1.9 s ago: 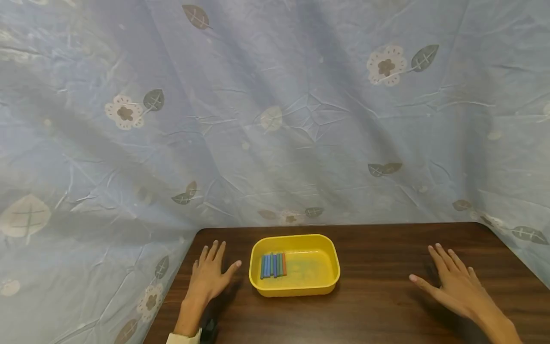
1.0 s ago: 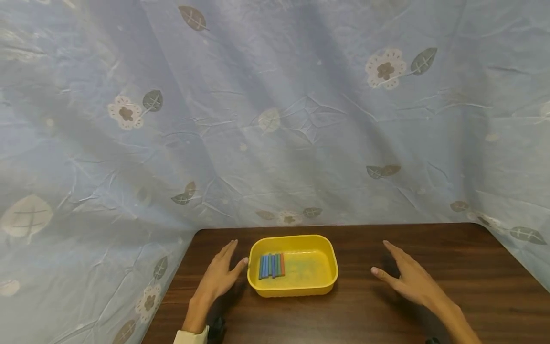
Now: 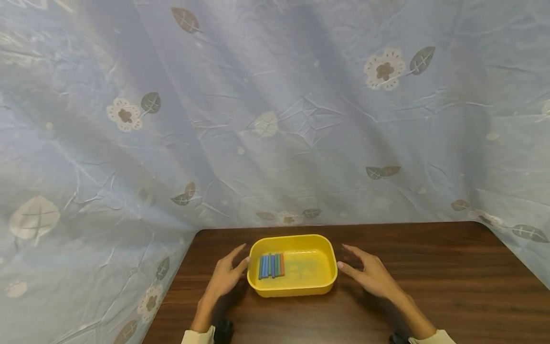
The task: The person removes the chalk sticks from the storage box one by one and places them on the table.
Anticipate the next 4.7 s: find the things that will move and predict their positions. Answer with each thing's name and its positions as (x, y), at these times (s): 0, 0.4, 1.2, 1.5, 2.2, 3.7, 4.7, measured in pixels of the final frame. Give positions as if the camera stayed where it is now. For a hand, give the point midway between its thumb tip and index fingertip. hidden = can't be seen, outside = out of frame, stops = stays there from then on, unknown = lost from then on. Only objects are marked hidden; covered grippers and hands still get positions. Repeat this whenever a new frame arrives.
orange chalk stick: (283, 265) (283, 265) (283, 265) (283, 265) (283, 265) (282, 266) (295, 278)
right hand: (339, 252) (331, 249) (311, 250) (305, 249) (290, 253) (281, 264) (293, 275)

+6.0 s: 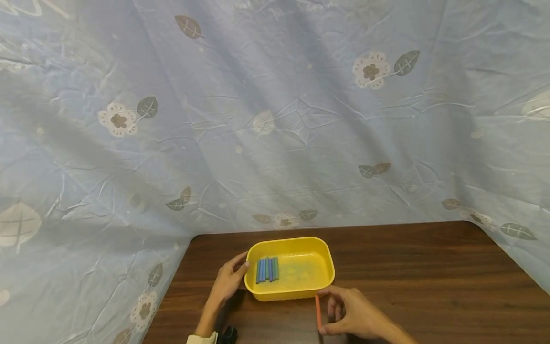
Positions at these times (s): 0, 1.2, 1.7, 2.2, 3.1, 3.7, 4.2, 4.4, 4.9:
right hand: (317, 308) (321, 316) (321, 318) (315, 313) (294, 284) (288, 263) (283, 257) stops

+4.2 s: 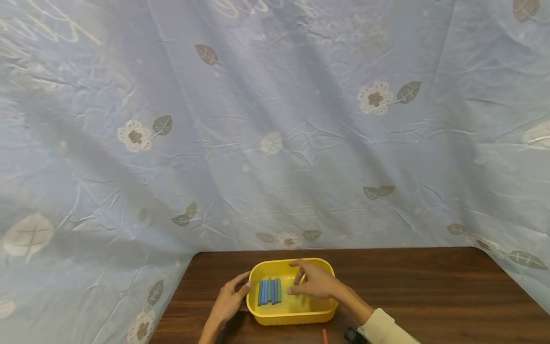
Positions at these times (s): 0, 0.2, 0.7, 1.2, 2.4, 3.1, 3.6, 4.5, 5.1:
green chalk stick: (279, 290) (279, 290) (279, 290) (279, 290) (279, 288) (288, 282) (301, 280) (329, 297) (335, 323)
right hand: (287, 276) (285, 278) (282, 278) (281, 280) (277, 287) (287, 279) (299, 277) (328, 294) (334, 318)

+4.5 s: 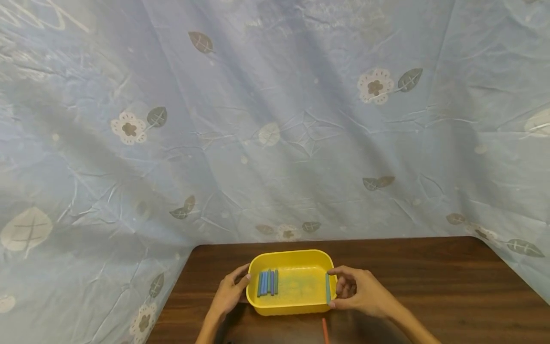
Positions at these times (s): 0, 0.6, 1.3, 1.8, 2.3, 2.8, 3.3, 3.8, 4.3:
green chalk stick: (328, 289) (334, 313) (332, 333) stops
right hand: (327, 286) (333, 308) (330, 329) (327, 331) (326, 333) (320, 325) (303, 298) (290, 275) (280, 270)

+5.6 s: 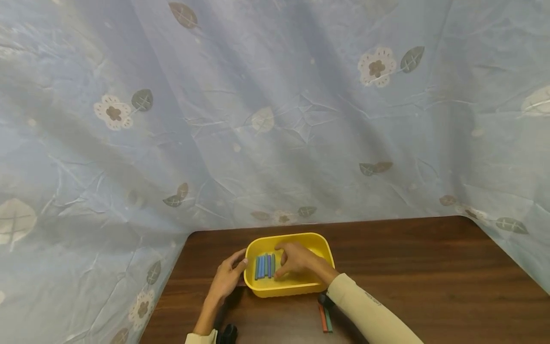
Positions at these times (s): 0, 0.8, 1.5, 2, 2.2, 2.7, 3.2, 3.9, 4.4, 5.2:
teal chalk stick: (273, 265) (274, 264) (284, 258) (310, 253) (319, 261) (338, 288) (344, 305) (337, 310) (333, 312) (332, 316)
right hand: (273, 261) (272, 264) (283, 256) (308, 252) (317, 260) (337, 286) (342, 302) (335, 308) (331, 311) (333, 313)

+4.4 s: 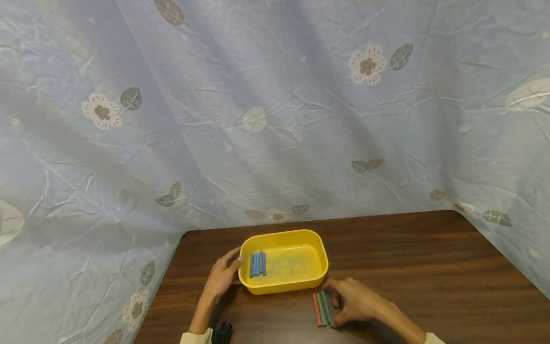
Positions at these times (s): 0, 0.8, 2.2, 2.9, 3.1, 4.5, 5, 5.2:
purple-blue chalk stick: (264, 264) (264, 264) (264, 264) (264, 264) (264, 264) (265, 263) (273, 258) (282, 256)
right hand: (325, 306) (327, 308) (282, 268) (268, 262) (265, 263) (264, 263) (270, 256) (279, 255)

